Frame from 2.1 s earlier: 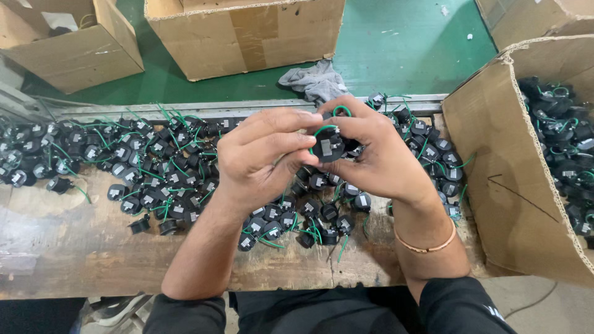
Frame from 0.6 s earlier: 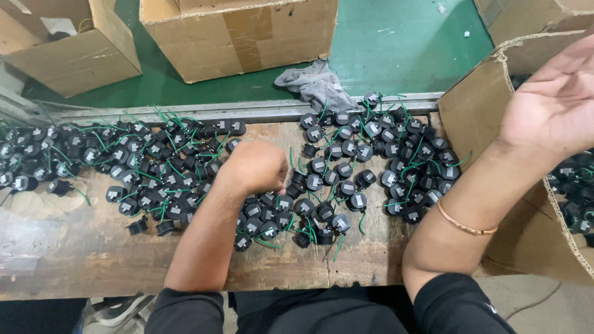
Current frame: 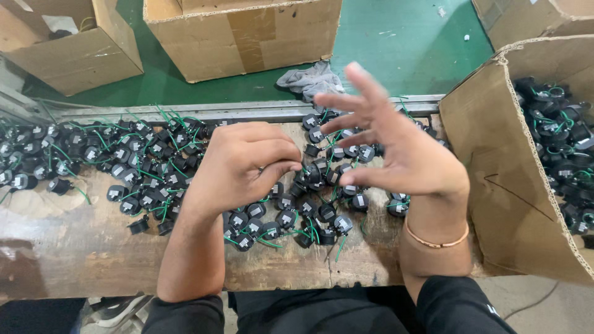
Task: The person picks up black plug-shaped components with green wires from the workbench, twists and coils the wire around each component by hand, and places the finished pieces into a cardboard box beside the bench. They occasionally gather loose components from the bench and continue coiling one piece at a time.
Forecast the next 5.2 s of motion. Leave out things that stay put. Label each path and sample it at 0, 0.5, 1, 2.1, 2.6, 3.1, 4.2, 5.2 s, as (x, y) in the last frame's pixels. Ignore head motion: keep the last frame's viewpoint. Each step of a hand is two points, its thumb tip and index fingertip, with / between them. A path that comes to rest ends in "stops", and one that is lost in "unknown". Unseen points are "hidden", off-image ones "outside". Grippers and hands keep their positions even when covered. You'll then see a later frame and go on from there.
black plug component with green wire: (313, 173) (308, 170) (312, 161) (366, 129) (368, 128) (379, 115) (339, 146) hidden
black plug component with green wire: hidden hidden hidden hidden hidden (278, 153) (319, 150) (422, 114)
left hand: (294, 168)/(293, 161) (294, 141)/(284, 131) (321, 149)/(296, 134) (274, 192)/(276, 178) (261, 153)/(263, 151) (274, 151)/(278, 146) (313, 160)/(307, 146) (291, 203)/(297, 196)
right hand: (344, 184)/(351, 70) (307, 194)/(296, 171) (313, 177)/(317, 151) (344, 142)/(350, 111) (349, 140)/(351, 110) (356, 127)/(367, 65) (313, 163)/(311, 139) (395, 121)/(397, 100)

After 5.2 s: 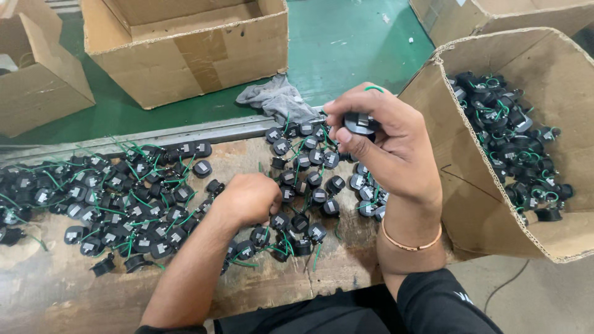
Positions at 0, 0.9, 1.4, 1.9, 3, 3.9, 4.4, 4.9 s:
black plug component with green wire: (360, 122) (355, 131) (338, 131) (292, 152) hidden hidden hidden hidden
black plug component with green wire: hidden hidden (240, 133) (271, 147) (272, 180) (340, 189) hidden hidden
left hand: (263, 218)/(268, 211) (278, 194)/(272, 174) (242, 149)/(233, 122) (263, 165)/(268, 149) (262, 181)/(243, 172) (346, 333)/(341, 311) outside (164, 309)/(134, 304)
right hand: (337, 131)/(335, 112) (331, 136)/(329, 124) (309, 159)/(306, 122) (266, 177)/(258, 130) (259, 213)/(261, 162) (331, 243)/(322, 185) outside outside/(225, 317)

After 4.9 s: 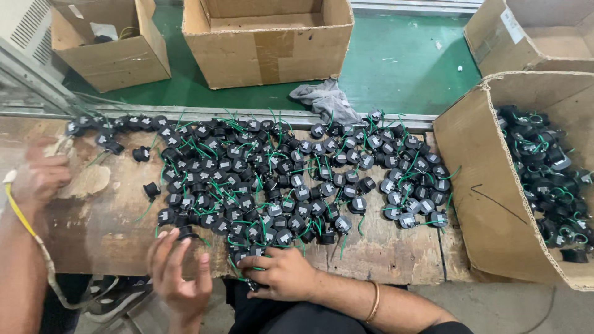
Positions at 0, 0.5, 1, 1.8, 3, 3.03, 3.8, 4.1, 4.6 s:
black plug component with green wire: hidden hidden hidden hidden hidden hidden (327, 187) (348, 152) (350, 154)
left hand: (208, 250)/(187, 238) (257, 266)/(220, 211) (273, 247)/(238, 200) (267, 246)/(268, 235) (266, 206)/(268, 206) (267, 203)/(269, 203) (325, 155)/(327, 152) (348, 166)/(340, 144) (333, 165)/(317, 141)
right hand: (252, 296)/(249, 276) (264, 283)/(268, 265) (279, 271)/(277, 250) (520, 206)/(521, 179) (331, 239)/(325, 230) (328, 243)/(321, 235) (328, 206)/(320, 163) (350, 177)/(347, 137) (354, 168)/(354, 136)

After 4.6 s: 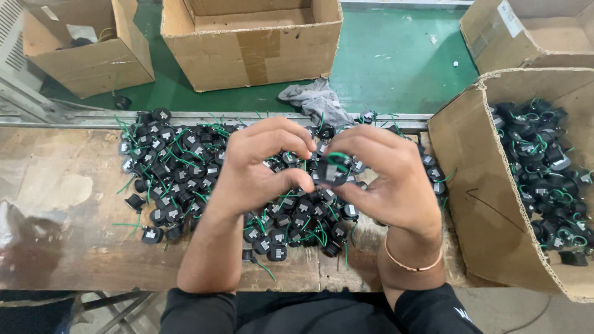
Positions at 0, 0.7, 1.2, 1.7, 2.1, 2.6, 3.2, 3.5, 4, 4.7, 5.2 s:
black plug component with green wire: (333, 170) (443, 121) (343, 146) (349, 142) (336, 157) hidden hidden hidden hidden hidden hidden
black plug component with green wire: hidden hidden (304, 160) (326, 143) (312, 161) (401, 126) (403, 120) (352, 143) hidden hidden (389, 130)
black plug component with green wire: hidden hidden hidden hidden hidden hidden hidden (303, 178) (320, 159) (317, 165) (410, 144)
left hand: (314, 183)/(298, 157) (290, 172)/(288, 164) (305, 142)/(301, 136) (321, 158)/(315, 139) (305, 157)/(286, 140) (263, 161)/(262, 150) (270, 141)/(276, 140) (305, 144)/(304, 140) (306, 146)/(308, 136) (315, 164)/(296, 148) (281, 181)/(290, 182)
right hand: (338, 185)/(336, 152) (415, 119)/(437, 77) (329, 185)/(318, 122) (325, 163)/(322, 130) (313, 171)/(307, 144) (376, 141)/(395, 100) (376, 125)/(374, 104) (327, 178)/(322, 130) (310, 184)/(306, 148) (319, 173)/(313, 146) (366, 153)/(397, 132)

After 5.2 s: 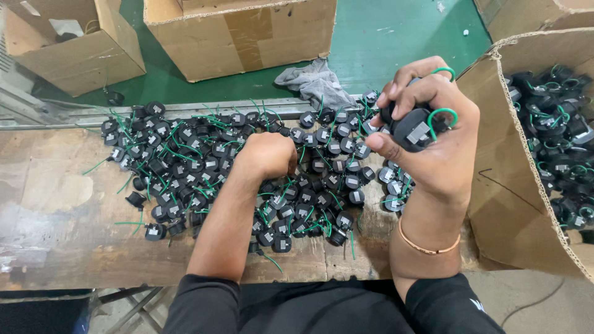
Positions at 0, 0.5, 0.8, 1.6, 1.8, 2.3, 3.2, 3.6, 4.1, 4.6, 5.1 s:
black plug component with green wire: (390, 113) (412, 106) (390, 105) hidden hidden hidden hidden hidden hidden hidden hidden
black plug component with green wire: (414, 129) (447, 126) (419, 120) (331, 162) (336, 161) (345, 155) (346, 157) (369, 149) (398, 135) hidden hidden
black plug component with green wire: hidden hidden (280, 128) (298, 163) (299, 162) (306, 154) (311, 153) (332, 144) (374, 128) (420, 93) (431, 90)
left hand: (281, 171)/(291, 171) (278, 149)/(282, 148) (274, 119)/(282, 114) (292, 136)/(288, 135) (292, 136)/(286, 135) (284, 159)/(285, 135) (296, 145)/(282, 134) (284, 141)/(272, 131) (289, 137)/(280, 130) (296, 140)/(288, 132) (298, 143)/(289, 134)
right hand: (364, 142)/(398, 115) (389, 125)/(427, 109) (370, 119)/(383, 100) (298, 188)/(293, 147) (301, 189)/(294, 147) (308, 177)/(309, 137) (308, 170)/(307, 133) (321, 173)/(324, 128) (386, 156)/(360, 120) (447, 110)/(407, 91) (455, 118)/(424, 89)

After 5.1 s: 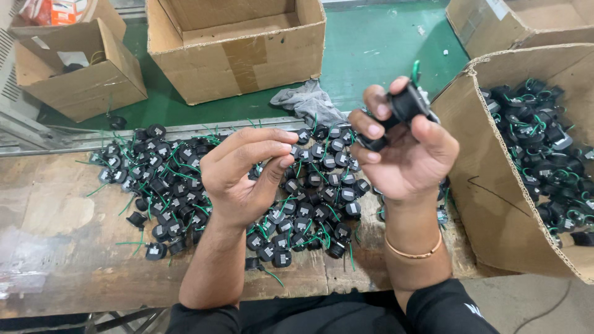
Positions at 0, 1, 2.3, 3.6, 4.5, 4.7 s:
black plug component with green wire: hidden hidden hidden (348, 174) (461, 89) (451, 88)
black plug component with green wire: (409, 102) hidden (529, 147) (319, 162) (427, 98) (418, 93)
black plug component with green wire: hidden hidden (270, 262) (290, 183) (404, 124) (398, 119)
left hand: (294, 154)/(285, 146) (256, 275)/(267, 258) (249, 272)/(246, 254) (287, 174)/(253, 164) (266, 165)/(270, 157) (275, 161)/(279, 147)
right hand: (432, 126)/(404, 101) outside (556, 180)/(519, 146) (304, 189)/(306, 154) (450, 115)/(452, 89) (442, 102)/(443, 82)

